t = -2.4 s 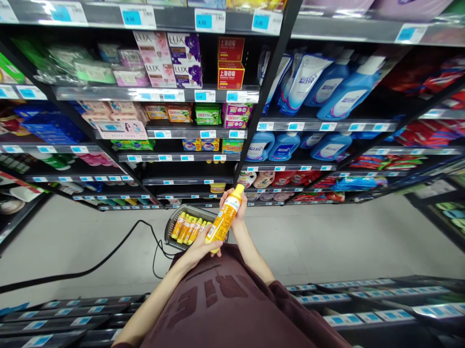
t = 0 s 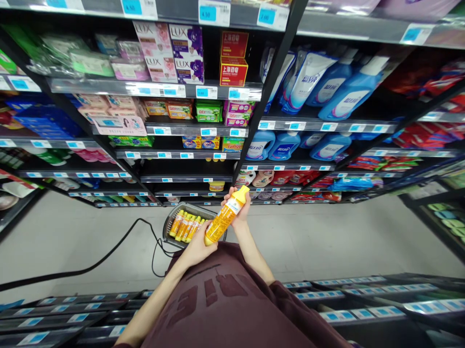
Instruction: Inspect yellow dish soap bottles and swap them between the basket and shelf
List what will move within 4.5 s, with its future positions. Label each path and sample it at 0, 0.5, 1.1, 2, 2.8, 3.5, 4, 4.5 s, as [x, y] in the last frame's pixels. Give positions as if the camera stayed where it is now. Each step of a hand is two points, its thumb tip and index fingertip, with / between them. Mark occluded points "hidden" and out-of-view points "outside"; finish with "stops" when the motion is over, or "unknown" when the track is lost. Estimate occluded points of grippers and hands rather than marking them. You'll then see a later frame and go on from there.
yellow dish soap bottle: [227, 217] [226, 222] [220, 219] [214, 217] [214, 217] [212, 209] [225, 190] [221, 174]
left hand: [216, 243]/[216, 222] [205, 237]/[221, 241] [202, 232]/[220, 235] [198, 225]/[208, 230] [199, 226]/[210, 230] [201, 227]/[204, 210] [205, 231]/[206, 231] [211, 239]/[218, 244]
right hand: [245, 191]/[236, 190] [253, 195]/[236, 189] [239, 191]/[230, 191] [229, 189]/[222, 190] [230, 187]/[222, 187] [212, 217]/[211, 207] [220, 192]/[226, 184] [219, 177]/[219, 171]

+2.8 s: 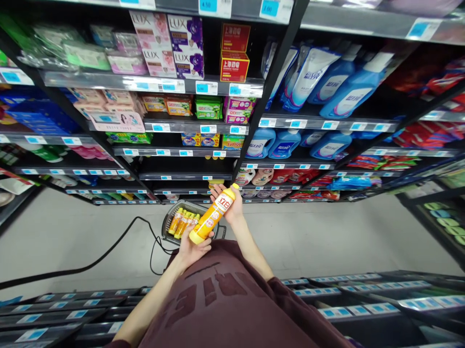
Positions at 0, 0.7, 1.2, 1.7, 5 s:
yellow dish soap bottle: [214, 215] [212, 207] [225, 187] [221, 172] hidden
left hand: [199, 224]/[209, 228] [200, 225]/[203, 208] [204, 229]/[205, 229] [210, 236]/[217, 242] unknown
right hand: [230, 185]/[222, 185] [212, 215]/[211, 205] [219, 190]/[225, 182] [219, 175]/[219, 168] unknown

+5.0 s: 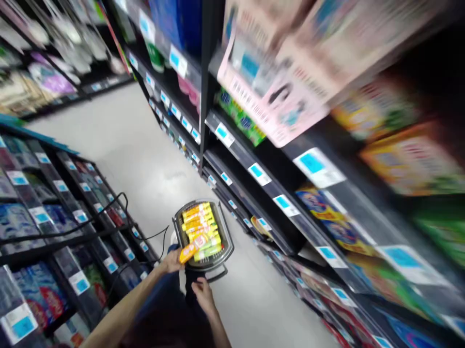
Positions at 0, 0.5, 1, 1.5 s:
yellow dish soap bottle: hidden hidden [194, 305] [184, 337]

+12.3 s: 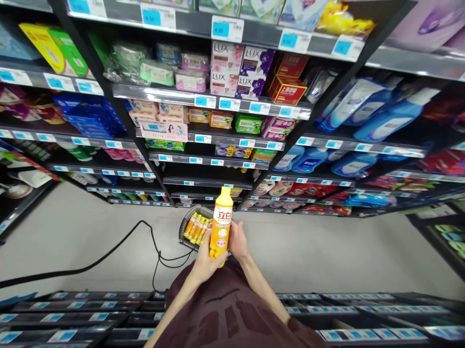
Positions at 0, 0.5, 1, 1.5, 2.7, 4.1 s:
yellow dish soap bottle: [221, 224] [239, 218] [239, 224] [235, 221] [244, 238] [237, 242]
left hand: [225, 251]/[215, 228] [234, 249]/[227, 227] [235, 255]/[226, 232] [228, 253]/[223, 234] [220, 260]/[241, 270] [236, 282]/[244, 269]
right hand: [237, 221]/[219, 221] [245, 215]/[239, 210] [252, 218]/[237, 214] [248, 216]/[236, 213] [268, 221]/[249, 208] [254, 211]/[233, 216]

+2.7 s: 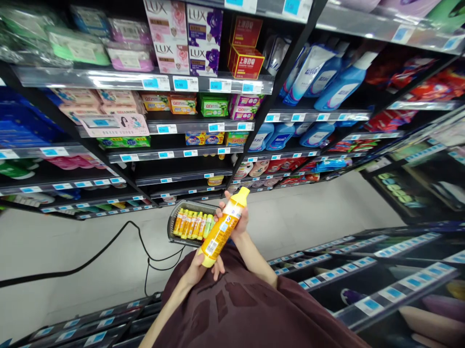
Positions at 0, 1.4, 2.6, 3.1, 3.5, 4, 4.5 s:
yellow dish soap bottle: [225, 227] [219, 232] [220, 228] [209, 230] [210, 226] [209, 228] [213, 221]
left hand: [204, 255]/[227, 257] [223, 271]/[230, 256] [217, 253]/[220, 240] [194, 243]/[213, 260] [194, 238]/[208, 257] [192, 234]/[196, 238] [192, 227]/[197, 228]
right hand: [244, 205]/[226, 195] [231, 198]/[211, 208] [234, 197]/[222, 201] [223, 202]/[218, 197] [221, 201]/[219, 197] [206, 228]/[208, 213] [213, 226]/[215, 212]

